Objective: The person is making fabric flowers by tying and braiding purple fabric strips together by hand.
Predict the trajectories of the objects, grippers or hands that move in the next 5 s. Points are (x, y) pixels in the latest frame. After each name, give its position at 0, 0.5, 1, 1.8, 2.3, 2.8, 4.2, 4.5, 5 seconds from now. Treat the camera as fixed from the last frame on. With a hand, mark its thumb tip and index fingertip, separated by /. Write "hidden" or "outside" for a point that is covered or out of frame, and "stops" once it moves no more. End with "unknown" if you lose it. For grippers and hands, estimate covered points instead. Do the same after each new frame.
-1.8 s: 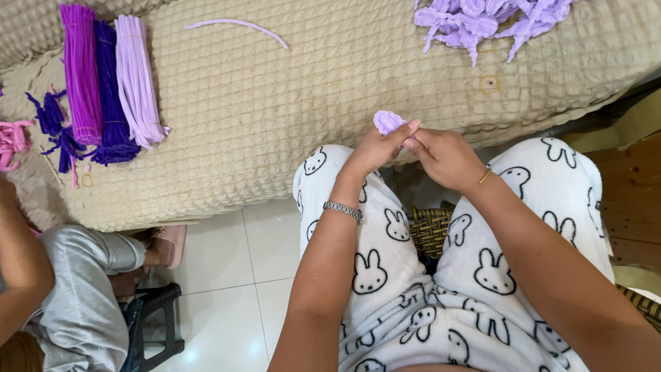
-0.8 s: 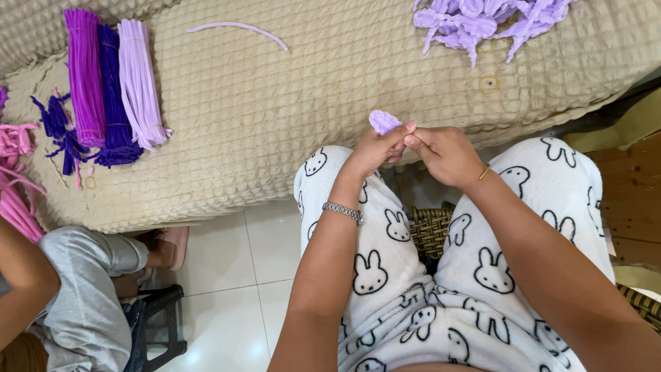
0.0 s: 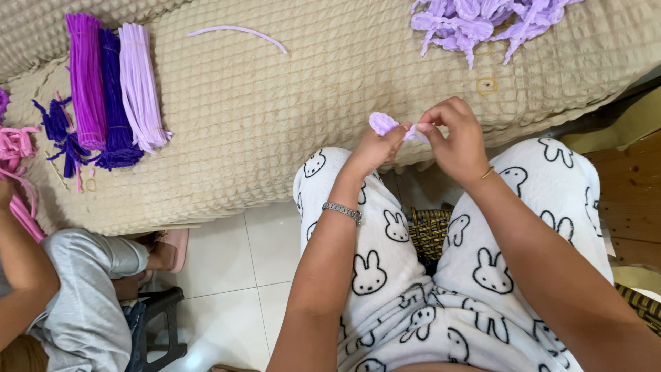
lavender pipe-cleaner petal: (385, 125) (377, 122) (397, 126) (411, 141) (380, 122) (388, 128) (390, 121) (395, 123) (386, 113)
left hand: (404, 127)/(407, 136) (403, 106)/(397, 137) (407, 116)/(402, 135) (426, 144)/(419, 158) (404, 117)/(397, 140) (407, 136)/(396, 150) (413, 127)/(399, 145) (412, 131)/(409, 142) (409, 114)/(405, 127)
right hand: (418, 122)/(423, 123) (414, 127)/(417, 124) (414, 129)/(421, 135) (428, 144)/(426, 142) (410, 135)/(410, 128) (405, 150)/(405, 151) (416, 133)/(414, 148) (418, 133)/(417, 144) (408, 125)/(410, 122)

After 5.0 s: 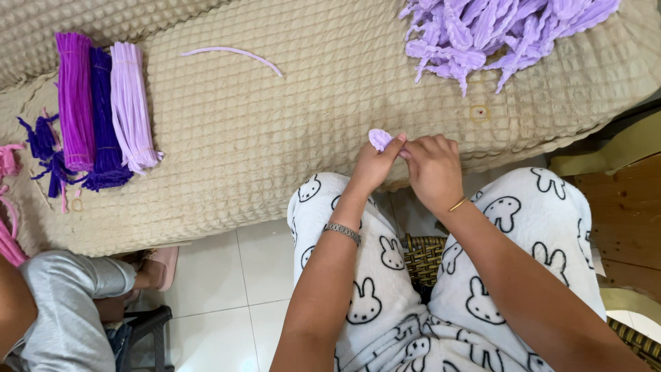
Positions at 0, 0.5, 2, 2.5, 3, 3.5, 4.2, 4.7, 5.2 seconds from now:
lavender pipe-cleaner petal: (381, 141) (387, 133) (409, 76) (399, 60) (406, 72) (417, 85) (425, 91) (427, 85) (421, 91)
left hand: (404, 142)/(400, 153) (410, 139)/(394, 158) (413, 88)/(416, 92) (408, 69)/(406, 78) (408, 75)/(407, 67) (413, 87)/(424, 89) (422, 90)/(418, 84) (428, 90)/(424, 86) (422, 85)/(417, 78)
right hand: (403, 154)/(405, 151) (406, 153)/(406, 163) (421, 99)/(415, 124) (418, 78)/(422, 71) (410, 86)/(414, 90) (419, 83)/(418, 66) (432, 76)/(434, 72) (426, 80)/(426, 68) (427, 82)/(426, 77)

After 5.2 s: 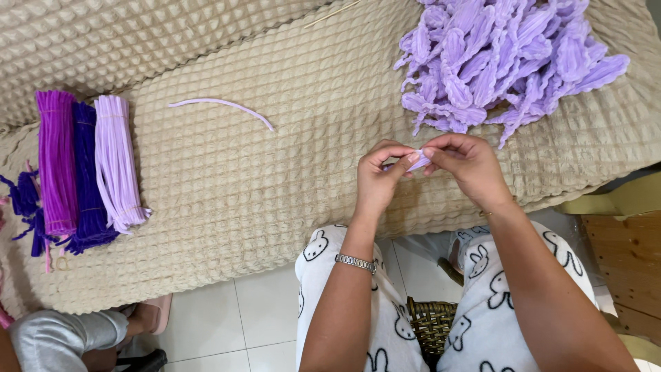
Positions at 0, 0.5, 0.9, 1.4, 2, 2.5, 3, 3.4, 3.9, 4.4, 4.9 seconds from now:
lavender pipe-cleaner petal: (418, 160) (420, 157) (418, 161) (429, 148) (427, 154) (425, 146) (429, 160) (423, 157) (434, 159) (434, 160) (434, 153)
left hand: (419, 156)/(414, 148) (416, 156)/(412, 148) (419, 158)/(418, 148) (430, 167)/(432, 165) (426, 159)/(426, 162) (410, 153)/(417, 158) (434, 172)/(435, 175) (415, 160)/(418, 172) (445, 176)/(447, 184) (439, 174)/(442, 191) (429, 173)/(433, 184)
right hand: (425, 152)/(424, 144) (431, 149)/(425, 145) (423, 154)/(424, 144) (430, 141)/(429, 139) (435, 138)/(434, 142) (417, 149)/(427, 146) (415, 153)/(422, 163) (421, 148)/(426, 167) (424, 142)/(415, 145) (433, 136)/(415, 152) (421, 151)/(431, 171)

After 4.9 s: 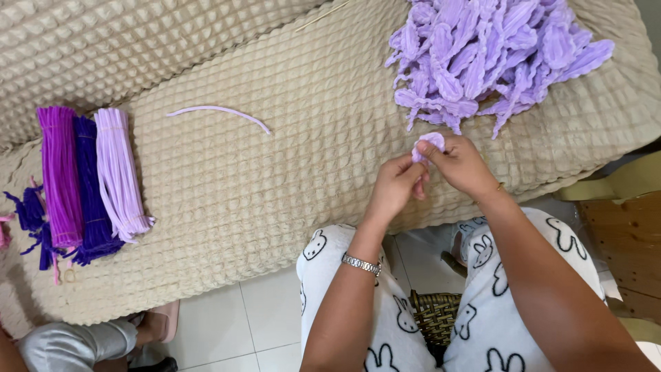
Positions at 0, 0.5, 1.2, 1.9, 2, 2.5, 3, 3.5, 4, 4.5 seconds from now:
lavender pipe-cleaner petal: (428, 146) (416, 147) (433, 144) (426, 141) (432, 135) (437, 138) (436, 136) (434, 141) (428, 153) (413, 147)
left hand: (424, 166)/(429, 177) (421, 161)/(427, 174) (436, 166)/(437, 190) (420, 159)/(427, 179) (422, 156)/(427, 177) (427, 159)/(432, 178) (423, 156)/(426, 173) (424, 155)/(418, 165) (419, 164)/(413, 176) (405, 154)/(405, 168)
right hand: (415, 145)/(425, 164) (416, 144)/(421, 163) (429, 120)/(433, 146) (412, 147)/(420, 154) (413, 140)/(418, 153) (420, 137)/(423, 149) (413, 138)/(431, 158) (419, 135)/(430, 165) (432, 134)/(430, 153) (418, 150)/(425, 155)

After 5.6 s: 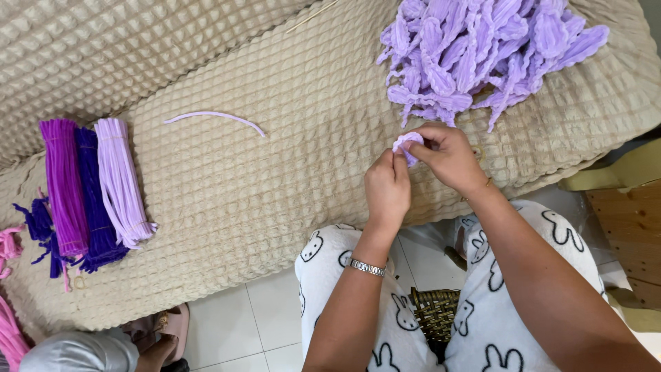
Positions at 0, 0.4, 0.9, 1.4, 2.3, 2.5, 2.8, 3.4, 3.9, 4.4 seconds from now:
lavender pipe-cleaner petal: (409, 146) (416, 147) (411, 146) (407, 147) (416, 146) (422, 144) (428, 137) (428, 142) (337, 111) (314, 117)
left hand: (398, 152)/(401, 167) (415, 161)/(416, 176) (408, 157)/(413, 167) (409, 160)/(411, 167) (429, 162)/(428, 172) (432, 162)/(432, 175) (429, 158)/(436, 168) (427, 163)/(434, 172) (320, 135)/(310, 142) (358, 149)/(346, 130)
right hand: (404, 146)/(402, 143) (412, 148)/(408, 144) (413, 142)/(411, 137) (418, 147)/(414, 135) (415, 132)/(415, 131) (413, 129)/(404, 142) (426, 115)/(410, 128) (426, 124)/(413, 114) (471, 93)/(474, 70) (493, 73)/(493, 64)

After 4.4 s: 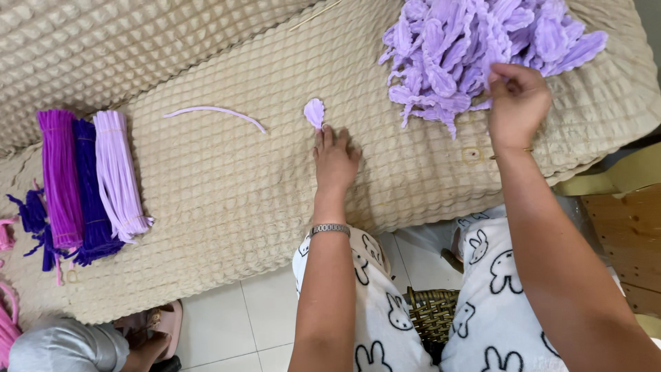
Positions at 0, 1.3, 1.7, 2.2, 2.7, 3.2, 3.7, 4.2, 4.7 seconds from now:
lavender pipe-cleaner petal: (314, 114) (274, 128) stops
lavender pipe-cleaner petal: (496, 46) (414, 146) (415, 143) (420, 144) (405, 139) (403, 146) (411, 149) (414, 149) (418, 146)
left hand: (357, 148)/(346, 129) (416, 155)/(415, 154) (407, 145)/(414, 151) (416, 150)/(421, 164) (400, 147)/(403, 158) (398, 149)/(406, 152) (409, 152)/(412, 159) (409, 151)/(414, 159) (420, 157)/(422, 163)
right hand: (492, 74)/(493, 65) (418, 144)/(419, 138) (418, 138)/(418, 138) (413, 139)/(418, 145) (422, 141)/(418, 131) (418, 145)/(416, 138) (420, 147)/(418, 139) (420, 145)/(419, 135) (419, 140)/(419, 131)

